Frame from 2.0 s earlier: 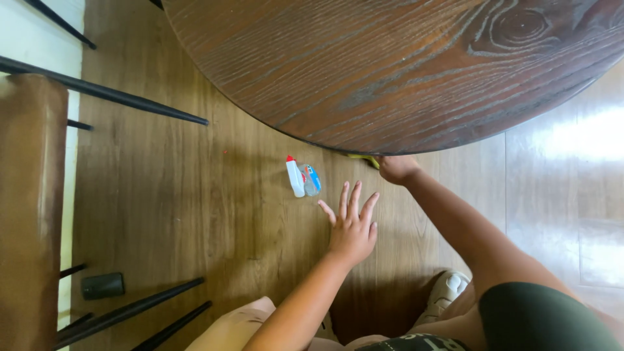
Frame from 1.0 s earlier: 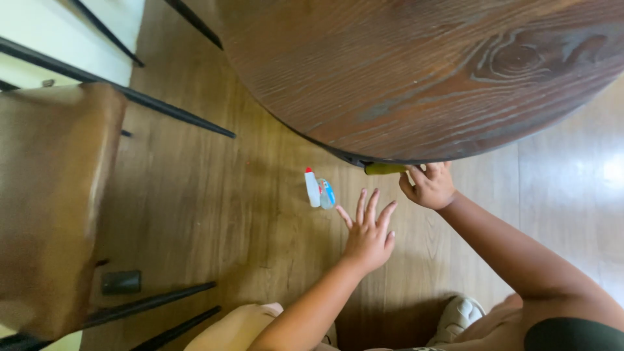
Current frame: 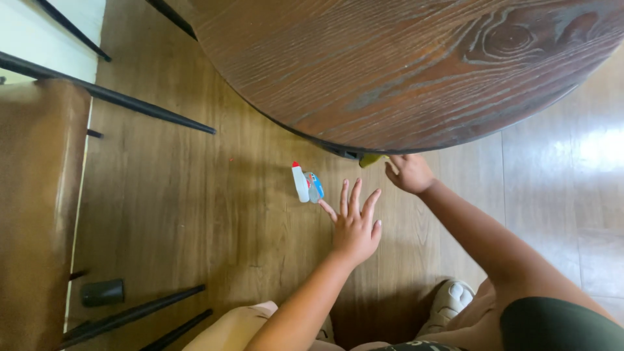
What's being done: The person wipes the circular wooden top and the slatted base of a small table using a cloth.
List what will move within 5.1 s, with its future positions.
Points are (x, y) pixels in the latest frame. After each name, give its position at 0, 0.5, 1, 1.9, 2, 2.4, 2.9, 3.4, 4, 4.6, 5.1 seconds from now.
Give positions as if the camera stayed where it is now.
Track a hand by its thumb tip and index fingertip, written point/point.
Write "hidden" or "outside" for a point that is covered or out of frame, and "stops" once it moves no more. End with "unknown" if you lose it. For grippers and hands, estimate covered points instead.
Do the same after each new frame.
yellow-green cloth: (370, 159) (384, 172) (405, 177) hidden hidden hidden hidden hidden (422, 175) (411, 182) hidden
left hand: (378, 222)/(377, 192) (381, 219)/(379, 190) (383, 218)/(382, 188) (363, 232)/(353, 209) (366, 230)/(357, 208) (382, 221)/(379, 190) (356, 235)/(351, 206) (370, 236)/(370, 207) (387, 202)/(381, 169) (367, 207)/(359, 177) (368, 206)/(358, 182)
right hand: (387, 165)/(382, 148) (399, 157)/(423, 147) (415, 161)/(419, 147) (386, 187)/(382, 181) (385, 184)/(382, 178) (398, 172)/(395, 164) (392, 168)/(391, 161) (401, 176)/(400, 167) (449, 170)/(472, 154) (407, 175)/(427, 166) (383, 168)/(385, 156)

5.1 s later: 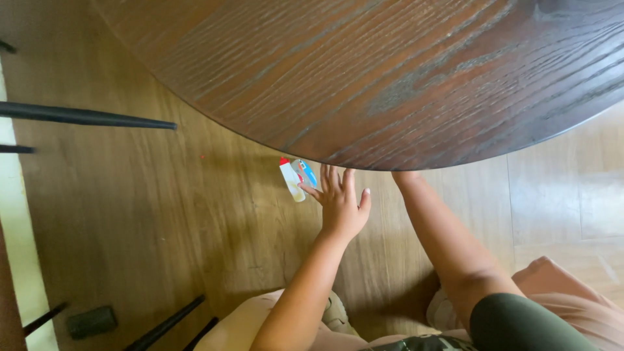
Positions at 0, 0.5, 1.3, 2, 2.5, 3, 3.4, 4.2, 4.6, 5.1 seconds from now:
left hand: (367, 190)/(353, 164) (368, 188)/(352, 162) (370, 196)/(357, 171) (372, 198)/(363, 168) (373, 199)/(365, 167) (376, 204)/(370, 173) (398, 202)/(395, 169) (408, 125)/(405, 115) (414, 127)/(407, 117) (405, 134)/(403, 125)
right hand: (373, 134)/(374, 120) (370, 149)/(372, 136) (366, 149)/(373, 136) (385, 136)/(394, 125) (403, 142)/(410, 134) (410, 134)/(421, 117) (412, 108)/(426, 92) (410, 117)/(412, 106) (380, 115)/(387, 103) (379, 143)/(382, 133)

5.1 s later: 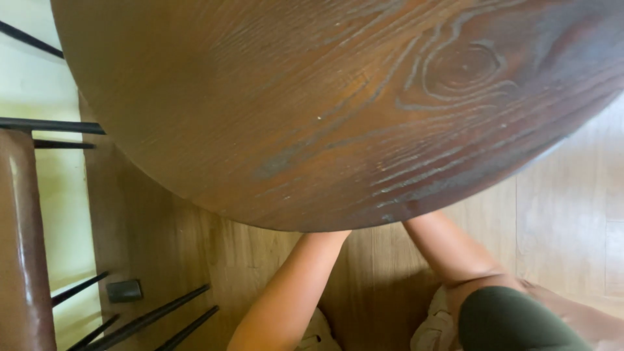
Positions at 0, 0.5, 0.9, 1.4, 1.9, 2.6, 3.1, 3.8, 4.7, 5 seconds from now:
left hand: (361, 163)/(363, 154) (367, 177)/(367, 167) (376, 231)/(372, 210) (370, 227)/(356, 197) (363, 223)/(354, 204) (364, 229)/(347, 197) (368, 231)/(355, 194) (374, 238)/(362, 201) (372, 237)/(359, 200) (370, 233)/(354, 200)
right hand: (368, 160)/(371, 150) (360, 157)/(364, 147) (363, 152)/(366, 143) (360, 159)/(363, 150) (350, 172)/(353, 162) (375, 164)/(382, 153) (429, 192)/(451, 183) (397, 158)/(414, 155) (377, 137)/(382, 124) (353, 151)/(357, 139)

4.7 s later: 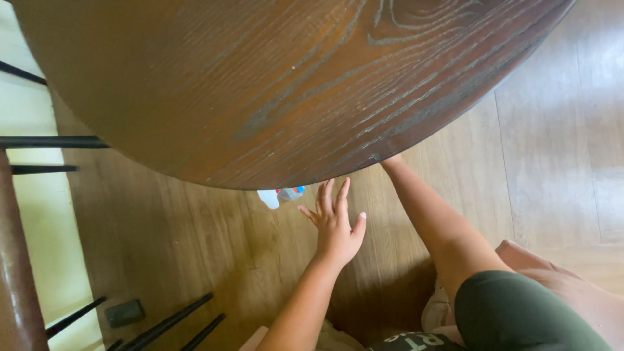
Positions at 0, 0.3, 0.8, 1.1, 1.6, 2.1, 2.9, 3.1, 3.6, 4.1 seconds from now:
yellow-green cloth: hidden hidden hidden hidden hidden hidden hidden (396, 148) (474, 116) (409, 123)
left hand: (363, 215)/(346, 181) (361, 213)/(343, 183) (361, 212)/(340, 186) (364, 209)/(346, 186) (365, 208)/(343, 180) (364, 212)/(346, 181) (359, 215)/(340, 182) (353, 225)/(333, 190) (346, 242)/(326, 208) (349, 230)/(324, 194)
right hand: (359, 126)/(361, 114) (338, 142)/(340, 130) (350, 142)/(352, 131) (348, 151)/(350, 138) (335, 147)/(336, 134) (363, 132)/(363, 119) (364, 122)/(362, 109) (392, 128)/(389, 108) (424, 131)/(444, 113) (446, 97)/(451, 82)

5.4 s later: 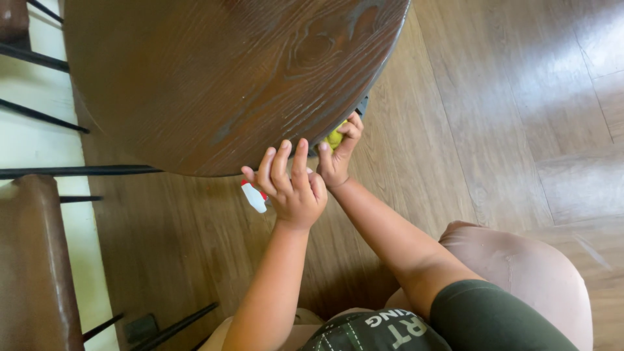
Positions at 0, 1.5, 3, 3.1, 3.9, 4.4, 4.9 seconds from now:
left hand: (302, 168)/(301, 141) (317, 217)/(305, 199) (321, 228)/(314, 206) stops
right hand: (323, 138)/(338, 123) (349, 160)/(352, 142) (352, 161)/(352, 144) (352, 161)/(351, 144) (334, 176)/(330, 159) (318, 185)/(311, 169) (353, 163)/(347, 146)

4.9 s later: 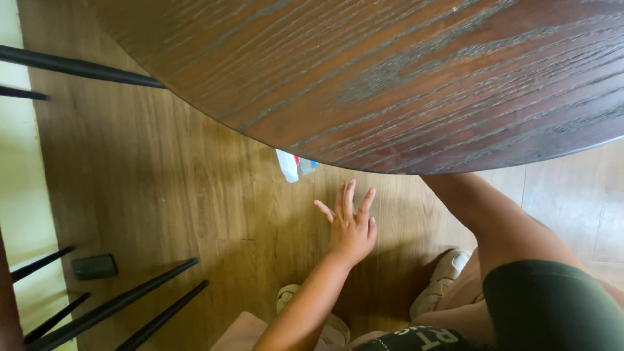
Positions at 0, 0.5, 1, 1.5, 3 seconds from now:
yellow-green cloth: hidden hidden hidden (508, 124) (464, 157)
round wooden table: (385, 63) (385, 63) (385, 63) (385, 63) outside
left hand: (371, 219)/(374, 190) (370, 221)/(372, 192) (381, 214)/(385, 185) (410, 191)/(399, 161) (273, 115)/(275, 106)
right hand: (400, 136)/(399, 113) (437, 118)/(437, 93) (408, 122)/(401, 100) (514, 121)/(508, 82) (469, 160)/(504, 108)

